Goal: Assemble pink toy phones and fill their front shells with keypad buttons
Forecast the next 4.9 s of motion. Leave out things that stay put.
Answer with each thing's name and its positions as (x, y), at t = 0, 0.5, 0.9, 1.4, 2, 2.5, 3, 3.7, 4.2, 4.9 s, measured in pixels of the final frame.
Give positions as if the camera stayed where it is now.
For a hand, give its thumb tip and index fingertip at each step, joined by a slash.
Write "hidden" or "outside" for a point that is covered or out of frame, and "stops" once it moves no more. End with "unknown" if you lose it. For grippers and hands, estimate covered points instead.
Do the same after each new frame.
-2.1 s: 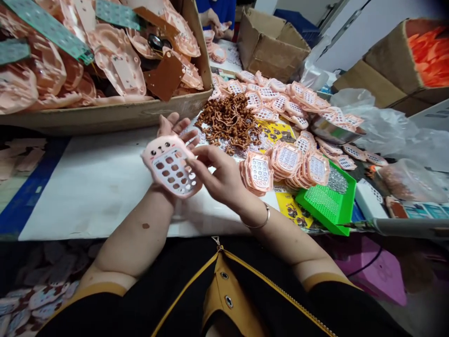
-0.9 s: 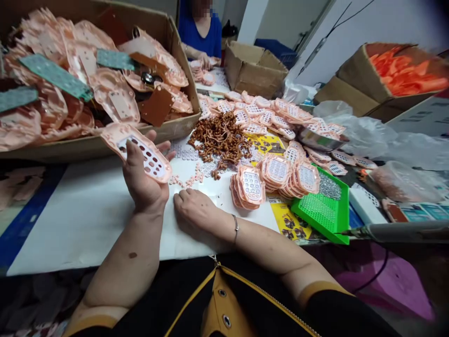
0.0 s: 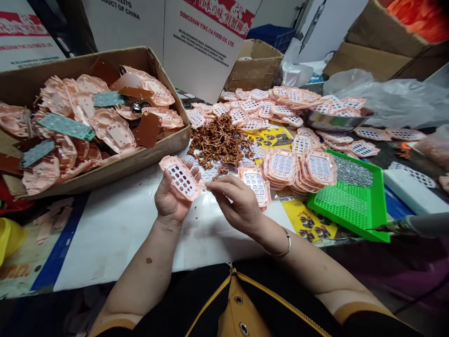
pink toy phone front shell: (180, 178) (183, 179) (183, 178) (183, 179) (192, 184) (195, 185) (197, 184) (198, 187) (197, 186) (193, 182)
small pink plastic button piece: (203, 185) (201, 193) (198, 198) (195, 205) (206, 186) (203, 186) (212, 180) (206, 200) hidden hidden
left hand: (167, 169)/(179, 161) (171, 171)/(183, 163) (172, 172)/(184, 164) (171, 172)/(185, 165) (181, 179)/(193, 164) (186, 179)/(197, 166) (187, 183)/(195, 161) (177, 184)/(205, 165) (173, 182)/(202, 164) (169, 177)/(199, 161)
right hand: (215, 190)/(203, 187) (215, 197)/(201, 195) (211, 203)/(194, 201) (209, 208)/(190, 209) (215, 191)/(203, 189) (215, 193)/(202, 192) (221, 185)/(211, 182) (215, 200)/(205, 201) (214, 205)/(205, 207) (227, 171)/(207, 160)

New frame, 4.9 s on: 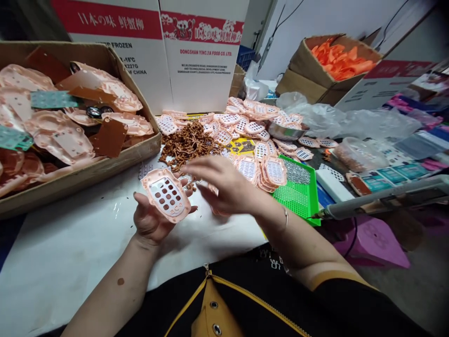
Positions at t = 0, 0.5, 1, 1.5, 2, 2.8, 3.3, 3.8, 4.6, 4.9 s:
pink toy phone front shell: (166, 195) (166, 192) (164, 188) (159, 185) (125, 181) (121, 182) (129, 185) (137, 189) (157, 199) (161, 200)
lavender keypad button sheet: hidden hidden hidden hidden hidden hidden hidden (181, 174) (187, 182) (192, 183)
left hand: (138, 192)/(171, 172) (143, 193)/(165, 171) (141, 190)/(161, 169) (136, 186)/(155, 166) (74, 183)/(128, 162) (80, 184)/(124, 164) unknown
right hand: (198, 182)/(178, 172) (223, 134)/(227, 132) (245, 138)/(239, 135) (219, 150)/(218, 142) (208, 151)/(203, 150) (176, 180)/(175, 179) (172, 186)/(172, 186) (179, 183)/(182, 190) (187, 189)/(194, 187) (180, 193)/(185, 188)

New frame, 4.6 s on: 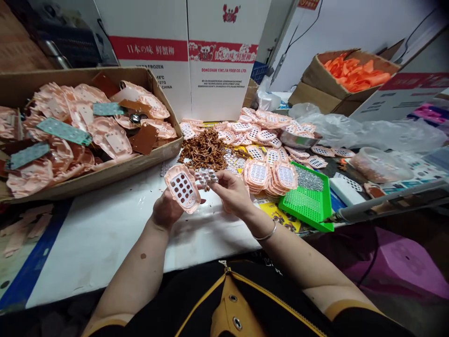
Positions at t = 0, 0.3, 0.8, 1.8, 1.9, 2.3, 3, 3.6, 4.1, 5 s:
pink toy phone front shell: (182, 187) (184, 189) (186, 186) (193, 191) (192, 190) (191, 188) (210, 183) (236, 186) stops
lavender keypad button sheet: (206, 177) (209, 177) (217, 175) (192, 189) (191, 189) (190, 187) (209, 182) (236, 185) stops
left hand: (167, 192)/(187, 164) (162, 189)/(188, 167) (169, 181)/(191, 168) (178, 184)/(202, 176) (175, 182)/(199, 174) (176, 182)/(198, 174) (180, 183)/(207, 175) (180, 173)/(202, 172) (86, 168)/(114, 165) (177, 175)/(173, 167)
right hand: (207, 181)/(212, 181) (201, 183)/(205, 182) (221, 180)/(217, 182) (212, 203)/(195, 192) (215, 203)/(195, 189) (211, 210)/(192, 199) (226, 207)/(215, 197) (234, 200)/(236, 191) (185, 211)/(186, 208) (201, 248)/(197, 237)

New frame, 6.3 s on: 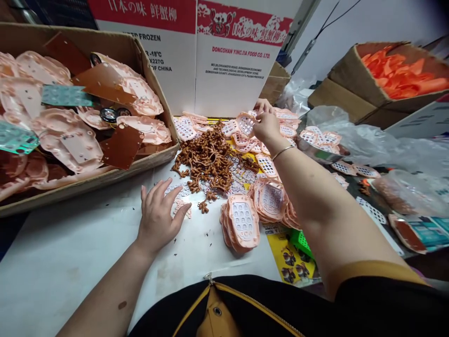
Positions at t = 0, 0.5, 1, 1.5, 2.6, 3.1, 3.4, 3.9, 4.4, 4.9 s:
pink toy phone front shell: (247, 124) (203, 150) (154, 214) (124, 202) (128, 215) (163, 238) (169, 232) (166, 235) (165, 227) (162, 224)
small pink plastic button piece: hidden hidden hidden hidden (178, 217) (192, 209) (196, 205) (198, 207) (174, 245) hidden
left hand: (186, 202)/(183, 188) (176, 201)/(174, 185) (154, 228)/(172, 204) (84, 188)/(141, 177) (99, 219)/(143, 189) (144, 246)/(187, 220) (155, 233)/(189, 216) (143, 233)/(185, 212) (138, 224)/(180, 202) (132, 218)/(171, 194)
right hand: (253, 124)/(252, 124) (215, 151)/(215, 148) (167, 193)/(147, 176) (175, 226)/(177, 225) (191, 218)/(178, 217) (195, 211)/(204, 209) (201, 206)/(199, 198) (208, 211)/(200, 211) (183, 245)/(172, 246) (177, 254)/(170, 245)

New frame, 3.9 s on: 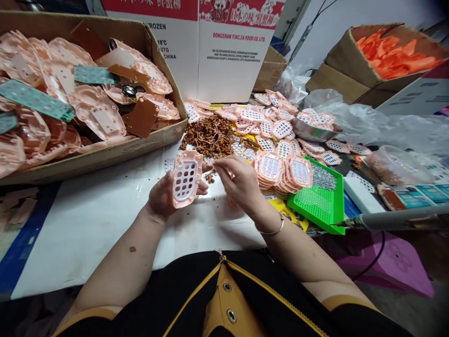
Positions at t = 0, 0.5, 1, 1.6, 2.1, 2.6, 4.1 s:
pink toy phone front shell: (186, 179) (185, 174) (181, 173) (171, 165) (166, 161) (139, 156) (175, 166)
lavender keypad button sheet: hidden hidden hidden hidden hidden (190, 150) (175, 166)
small pink plastic button piece: (208, 164) (190, 193) hidden hidden hidden hidden hidden
left hand: (171, 170)/(199, 167) (167, 164)/(194, 159) (161, 160)/(186, 153) (155, 159)/(176, 148) (147, 156)/(168, 141) (116, 155)/(138, 136) (164, 171)/(183, 149)
right hand: (217, 166)/(211, 167) (198, 192)/(189, 194) (194, 199)/(187, 195) (261, 142)/(262, 140) (221, 158)/(219, 159) (191, 163)/(191, 165) (174, 194)/(174, 172)

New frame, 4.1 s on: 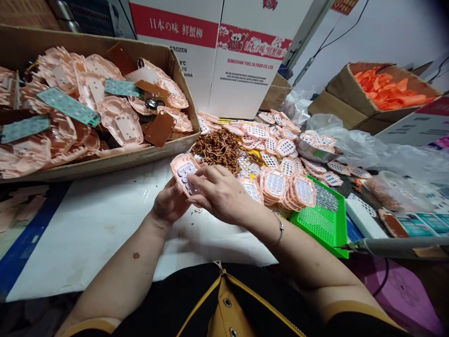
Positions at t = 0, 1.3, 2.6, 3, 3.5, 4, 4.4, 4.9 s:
pink toy phone front shell: (188, 176) (248, 174) (256, 196) (256, 196) (256, 196) (256, 196) (256, 196) (252, 197)
stack of pink phone shells: (250, 193) (250, 193) (250, 193) (250, 193) (250, 193) (250, 193) (250, 193) (249, 202)
lavender keypad button sheet: (187, 176) (247, 173) (254, 195) (254, 195) (254, 195) (254, 195) (254, 195) (250, 196)
left hand: (181, 181)/(196, 160) (203, 179)/(216, 168) (248, 174)/(250, 174) (245, 178)/(243, 176) (243, 175)/(246, 172) (237, 179)/(236, 176) (233, 176)/(239, 172) (247, 224)/(232, 199)
right hand: (187, 203)/(186, 182) (255, 201)/(246, 189) (263, 232)/(257, 225) (262, 227)/(256, 226) (263, 228)/(258, 228) (262, 227)/(256, 227) (260, 227)/(256, 219) (252, 222)/(249, 216)

